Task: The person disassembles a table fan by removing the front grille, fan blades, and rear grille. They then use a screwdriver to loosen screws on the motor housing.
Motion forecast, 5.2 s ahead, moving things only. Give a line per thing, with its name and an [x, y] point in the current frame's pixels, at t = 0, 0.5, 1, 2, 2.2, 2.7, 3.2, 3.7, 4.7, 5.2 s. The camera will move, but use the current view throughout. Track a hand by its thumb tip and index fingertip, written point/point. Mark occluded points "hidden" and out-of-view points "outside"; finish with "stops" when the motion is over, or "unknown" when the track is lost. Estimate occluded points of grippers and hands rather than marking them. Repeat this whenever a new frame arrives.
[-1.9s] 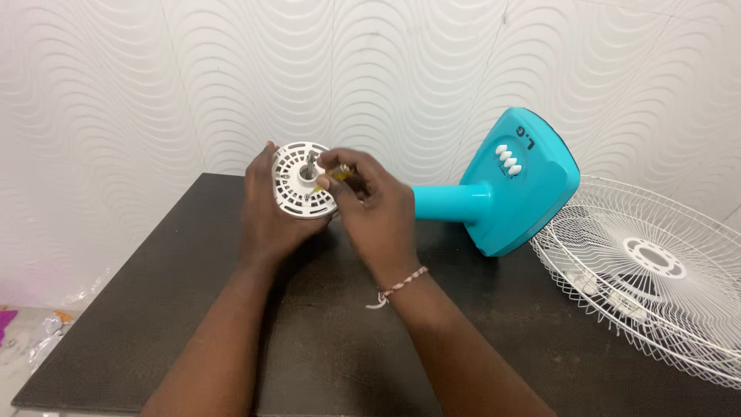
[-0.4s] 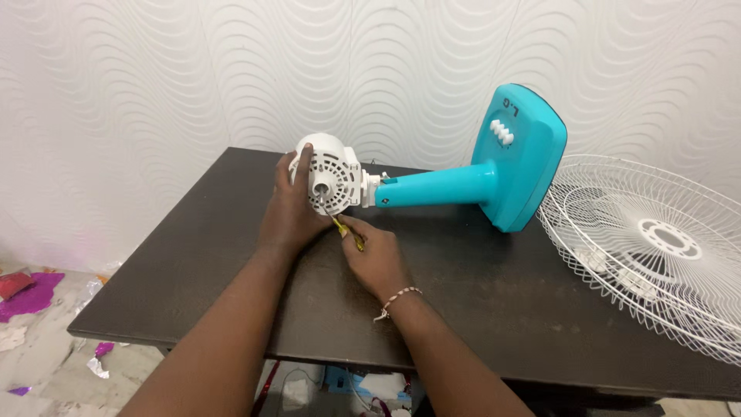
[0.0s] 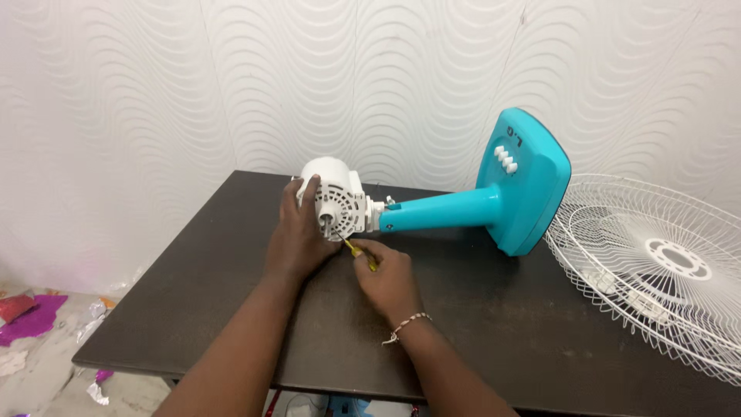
turquoise table fan body with white motor: [445, 211] [442, 212] [438, 211] [429, 190] stops
yellow-handled screwdriver: [355, 250] [444, 237] [557, 160] [546, 256] [541, 259] [539, 262] [540, 261] [563, 294] [339, 234] [342, 244]
left hand: [342, 242]/[315, 175] [335, 245]/[310, 176] [332, 242]/[305, 174] [329, 237]/[299, 168] [331, 235]/[300, 167] [330, 240]/[301, 173] [314, 229]/[303, 178] [323, 239]/[306, 178] [321, 217]/[309, 175] [319, 220]/[312, 176]
right hand: [359, 253]/[355, 240] [419, 233]/[428, 237] [511, 150]/[589, 143] [498, 264]/[518, 253] [498, 269]/[526, 261] [498, 273]/[525, 266] [499, 272]/[523, 266] [541, 290]/[546, 291] [344, 239]/[333, 229] [347, 236]/[331, 235]

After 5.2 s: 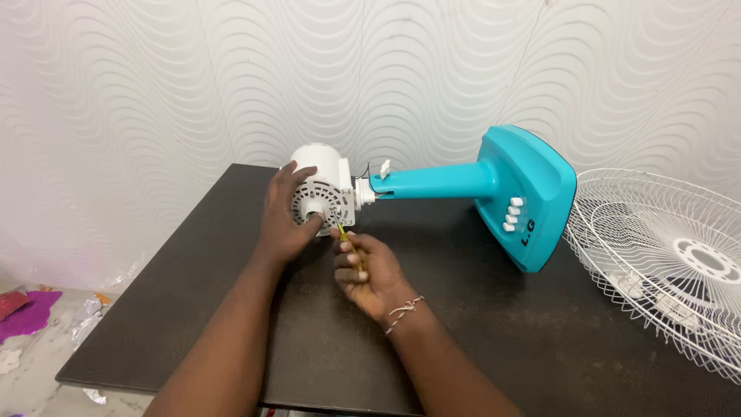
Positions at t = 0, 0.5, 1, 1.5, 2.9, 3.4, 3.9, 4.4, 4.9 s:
yellow-handled screwdriver: [346, 242] [341, 227] [337, 230] [345, 235] [345, 245] [346, 238] [338, 239] [331, 249] [334, 242]
right hand: [352, 233]/[335, 232] [335, 240]/[346, 237] [332, 229]/[322, 232] [337, 231]/[338, 232] [343, 231]/[332, 231] [339, 241]/[342, 232] [330, 232]/[327, 233] [323, 235]/[320, 230] [338, 231]/[319, 229]

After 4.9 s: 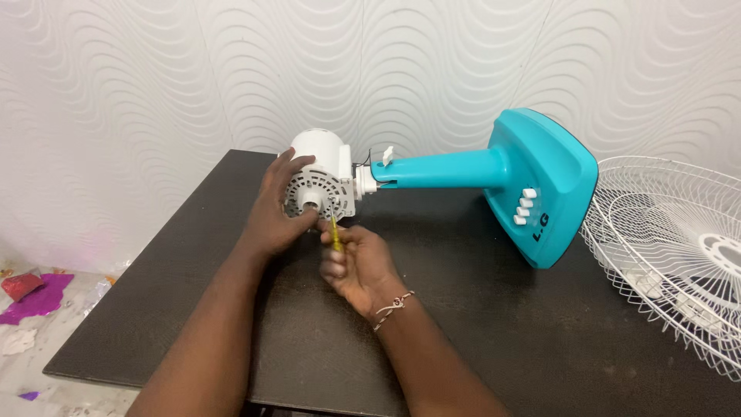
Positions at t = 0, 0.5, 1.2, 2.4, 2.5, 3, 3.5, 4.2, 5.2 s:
right hand: [340, 225]/[320, 222] [336, 217]/[324, 221] [332, 227]/[318, 220] [328, 228]/[319, 228] [322, 232]/[322, 229] [322, 234]/[325, 226] [330, 230]/[321, 225] [326, 233]/[329, 228] [320, 237]/[329, 226]

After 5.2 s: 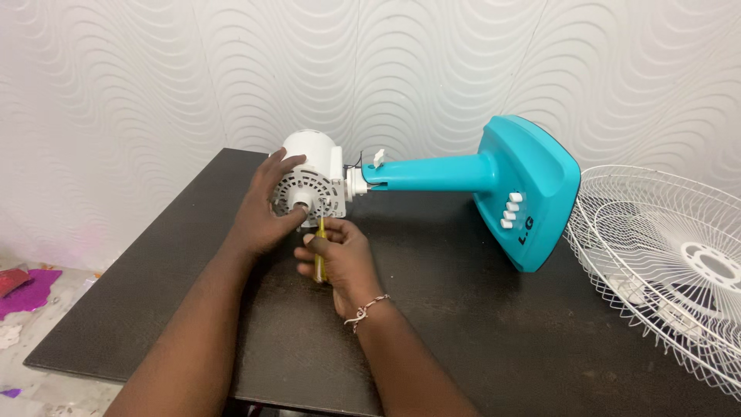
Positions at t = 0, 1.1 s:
yellow-handled screwdriver: [321, 246] [343, 219]
left hand: [304, 214]/[302, 158] [318, 211]/[312, 198]
right hand: [310, 236]/[320, 225] [331, 221]/[336, 222]

